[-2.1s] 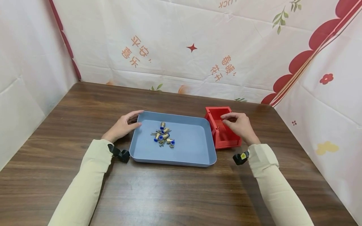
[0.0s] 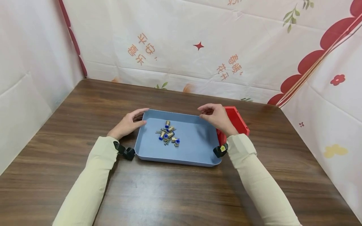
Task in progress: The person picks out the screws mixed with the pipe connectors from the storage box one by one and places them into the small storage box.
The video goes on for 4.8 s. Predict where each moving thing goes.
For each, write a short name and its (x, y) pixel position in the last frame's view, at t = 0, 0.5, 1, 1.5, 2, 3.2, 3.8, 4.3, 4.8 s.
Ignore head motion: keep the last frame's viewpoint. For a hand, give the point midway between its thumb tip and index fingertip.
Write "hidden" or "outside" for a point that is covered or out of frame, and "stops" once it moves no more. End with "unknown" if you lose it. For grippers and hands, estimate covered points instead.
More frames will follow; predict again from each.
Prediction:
right hand: (205, 113) (191, 120) (183, 125) (181, 128) (179, 129) (182, 128) stops

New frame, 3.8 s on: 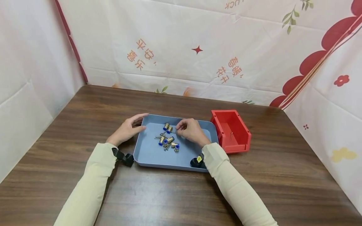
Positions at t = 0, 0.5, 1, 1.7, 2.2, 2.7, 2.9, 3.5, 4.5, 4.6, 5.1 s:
small metal screw: (174, 132) (173, 132) (174, 132) (181, 127) (187, 125) (197, 122) (202, 121) (217, 122) hidden hidden hidden
right hand: (182, 131) (182, 131) (183, 131) (189, 127) (195, 125) (206, 122) (211, 122) (226, 121) (235, 125) stops

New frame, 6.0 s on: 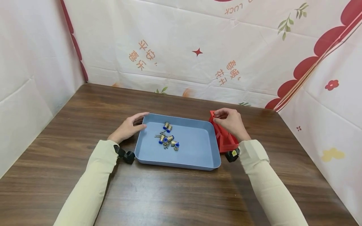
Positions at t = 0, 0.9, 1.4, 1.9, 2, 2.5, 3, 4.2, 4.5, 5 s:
right hand: (220, 117) (205, 116) (194, 120) (183, 125) (181, 126) (177, 131) (172, 134) stops

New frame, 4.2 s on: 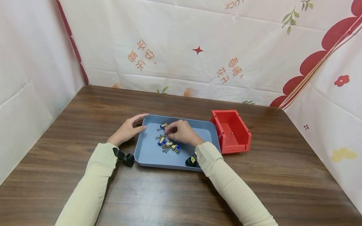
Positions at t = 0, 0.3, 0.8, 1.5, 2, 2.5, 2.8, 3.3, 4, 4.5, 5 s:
small metal screw: (164, 136) (164, 135) (164, 135) (166, 132) (173, 130) (181, 129) (184, 127) (195, 122) (213, 119) (224, 121) hidden
right hand: (172, 135) (172, 135) (172, 134) (174, 132) (181, 130) (189, 128) (193, 126) (204, 121) (222, 118) (234, 121) (235, 122)

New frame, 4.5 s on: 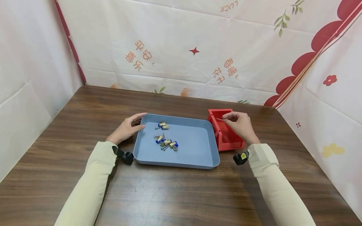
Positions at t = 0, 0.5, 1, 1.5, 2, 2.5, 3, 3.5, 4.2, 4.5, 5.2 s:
small metal screw: (220, 119) hidden hidden hidden hidden hidden hidden hidden (226, 130) stops
right hand: (229, 119) (230, 120) (229, 121) (228, 119) (223, 117) (217, 115) (211, 114) (200, 116) (189, 121) (184, 124) (175, 130)

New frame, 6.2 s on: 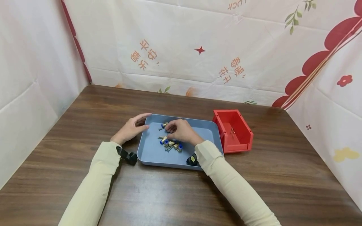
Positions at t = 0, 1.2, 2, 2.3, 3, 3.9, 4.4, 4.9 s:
small metal screw: (167, 135) (169, 134) (170, 133) (170, 133) (170, 131) (184, 126) (199, 122) (215, 119)
right hand: (172, 134) (175, 134) (175, 134) (176, 134) (176, 133) (190, 127) (204, 122) (222, 119)

